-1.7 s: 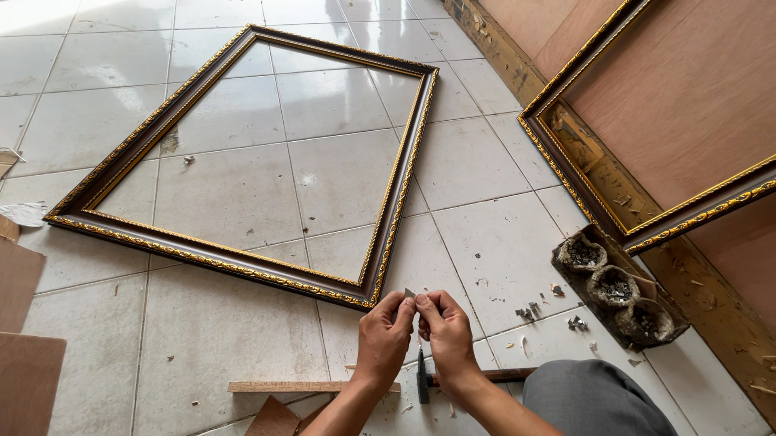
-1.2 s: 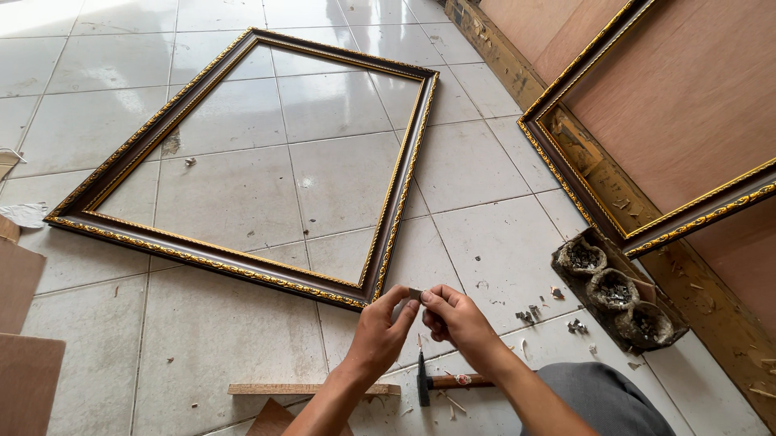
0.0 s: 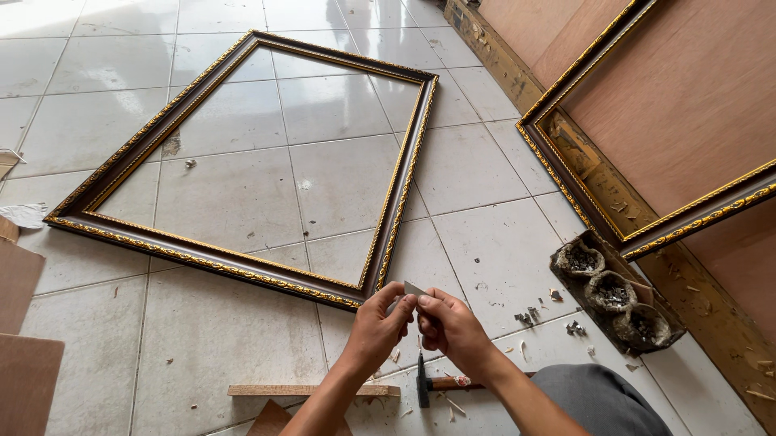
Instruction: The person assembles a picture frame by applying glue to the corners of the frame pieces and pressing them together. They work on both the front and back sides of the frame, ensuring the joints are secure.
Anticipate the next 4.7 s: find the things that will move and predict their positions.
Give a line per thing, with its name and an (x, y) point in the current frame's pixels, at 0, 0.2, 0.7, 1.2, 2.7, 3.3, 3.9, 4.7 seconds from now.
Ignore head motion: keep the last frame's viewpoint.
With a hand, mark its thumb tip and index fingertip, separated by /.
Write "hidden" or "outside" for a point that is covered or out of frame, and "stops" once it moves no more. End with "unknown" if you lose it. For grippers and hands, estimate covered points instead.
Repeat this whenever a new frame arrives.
gray utility knife blade: (412, 289) (416, 293) (412, 295) (414, 293) (411, 290) (434, 284) (431, 316) (431, 316)
left hand: (415, 296)/(412, 307) (423, 303)/(421, 311) (416, 300)/(405, 325) (420, 304)/(413, 310) (406, 296)/(415, 302) (410, 292)/(416, 303) (422, 302)/(425, 305) (425, 305)/(417, 310)
right hand: (421, 300)/(426, 309) (428, 293)/(438, 314) (426, 298)/(431, 321) (426, 292)/(438, 312) (421, 292)/(426, 311) (441, 287)/(432, 300) (429, 290)/(422, 285) (426, 302)/(419, 303)

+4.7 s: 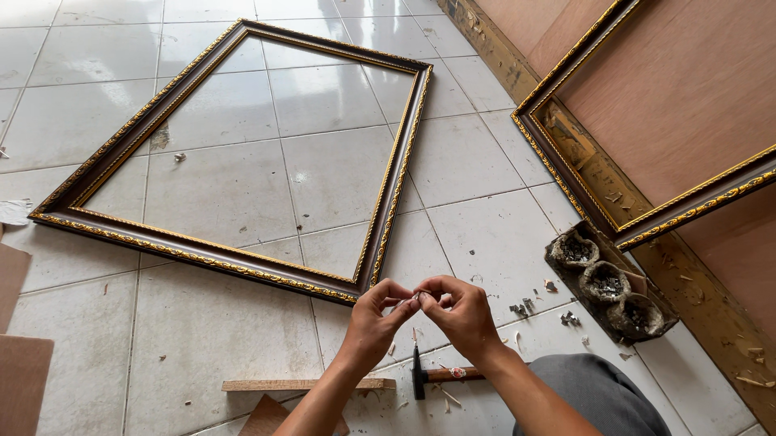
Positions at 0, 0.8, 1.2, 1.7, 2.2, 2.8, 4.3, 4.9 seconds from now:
small white glue bottle: (404, 305) (403, 318) (402, 319) (400, 321) (404, 317) (399, 305) hidden hidden
right hand: (422, 297)/(415, 297) (440, 294)/(433, 299) (420, 292)/(419, 295) (421, 297)/(418, 299) (428, 297)/(425, 298) (415, 297)/(422, 297) (411, 295)/(418, 302) (412, 297)/(415, 297)

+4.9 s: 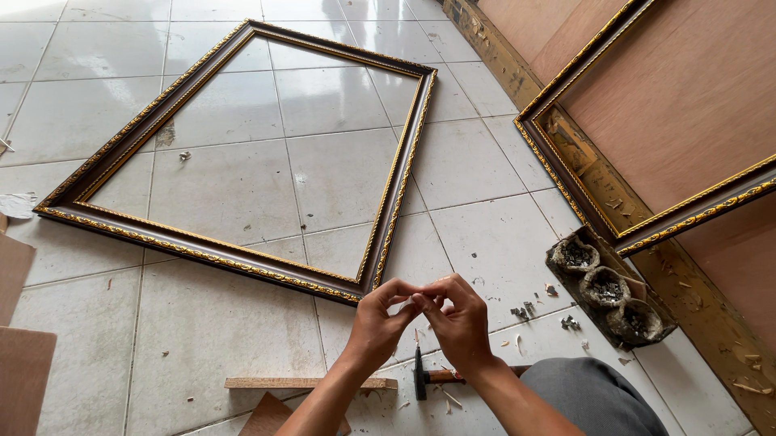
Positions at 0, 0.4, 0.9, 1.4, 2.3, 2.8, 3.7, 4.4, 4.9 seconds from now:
small white glue bottle: hidden hidden (404, 305) (416, 307) (415, 317) (403, 271) (422, 270) stops
left hand: (426, 301)/(423, 303) (423, 301)/(425, 303) (418, 307)/(425, 298) (425, 311)/(435, 306) (426, 311)/(440, 318) (375, 263)/(366, 244) (380, 314)/(339, 275) stops
right hand: (416, 297)/(420, 298) (415, 298)/(425, 300) (431, 297)/(426, 297) (439, 298)/(431, 298) (443, 278)/(435, 301) (383, 275)/(388, 264) (421, 289)/(445, 270) (367, 277)/(384, 297) (435, 257)/(442, 291)

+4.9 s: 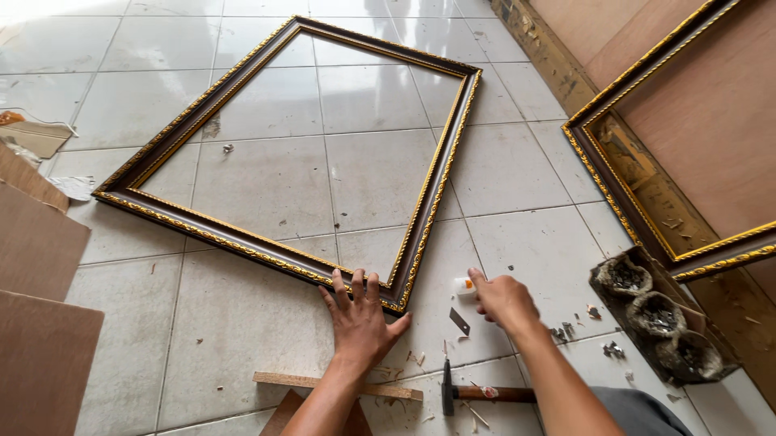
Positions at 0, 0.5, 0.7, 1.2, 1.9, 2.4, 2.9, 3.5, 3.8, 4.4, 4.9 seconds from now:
small white glue bottle: (464, 286) (471, 288) (445, 308) (427, 318) (426, 317) (424, 316) (423, 313) (421, 313) (420, 313) (421, 312) (440, 292)
right hand: (472, 268)/(477, 303) (462, 285)/(476, 298) (434, 317)/(443, 310) (424, 328)/(430, 328) (425, 323)/(436, 331) (419, 321)/(431, 330) (416, 317)/(437, 330) (416, 318)/(436, 329) (416, 318)/(436, 329) (414, 316)/(437, 330) (443, 293)/(436, 297)

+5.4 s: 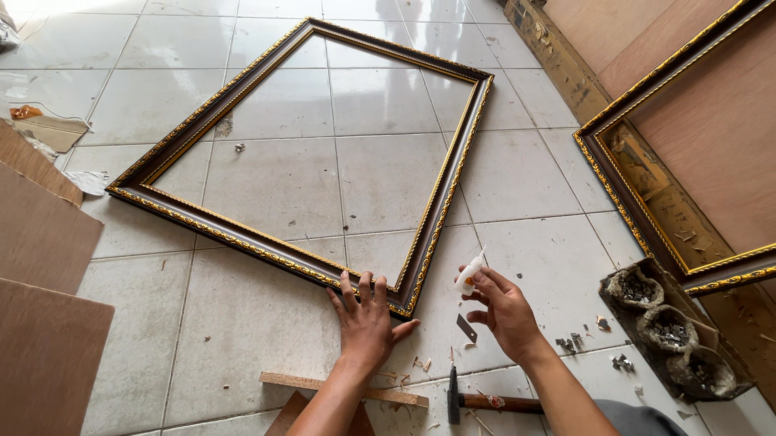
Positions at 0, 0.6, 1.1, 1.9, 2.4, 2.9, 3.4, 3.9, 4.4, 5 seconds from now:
right hand: (476, 276)/(461, 270) (468, 290)/(473, 279) (481, 299)/(493, 302) (411, 289)/(426, 308) (407, 289)/(420, 308) (407, 289)/(419, 308) (406, 288)/(418, 308) (407, 287)/(419, 309) (406, 284)/(418, 309) (486, 293)/(513, 275)

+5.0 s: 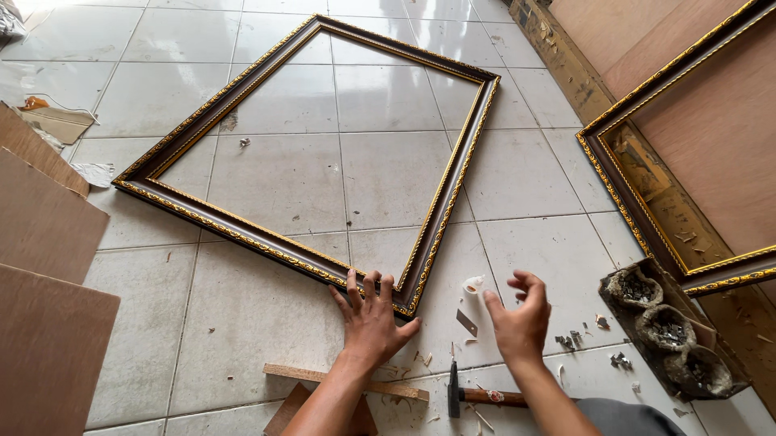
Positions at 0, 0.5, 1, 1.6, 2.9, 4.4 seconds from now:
small white glue bottle: (472, 286) (434, 279) (426, 298) (426, 300) (423, 301) (474, 284)
right hand: (489, 293)/(516, 276) (424, 283)/(426, 270) (425, 304)/(421, 294) (422, 306)/(418, 293) (415, 305)/(417, 297) (465, 290)/(477, 267)

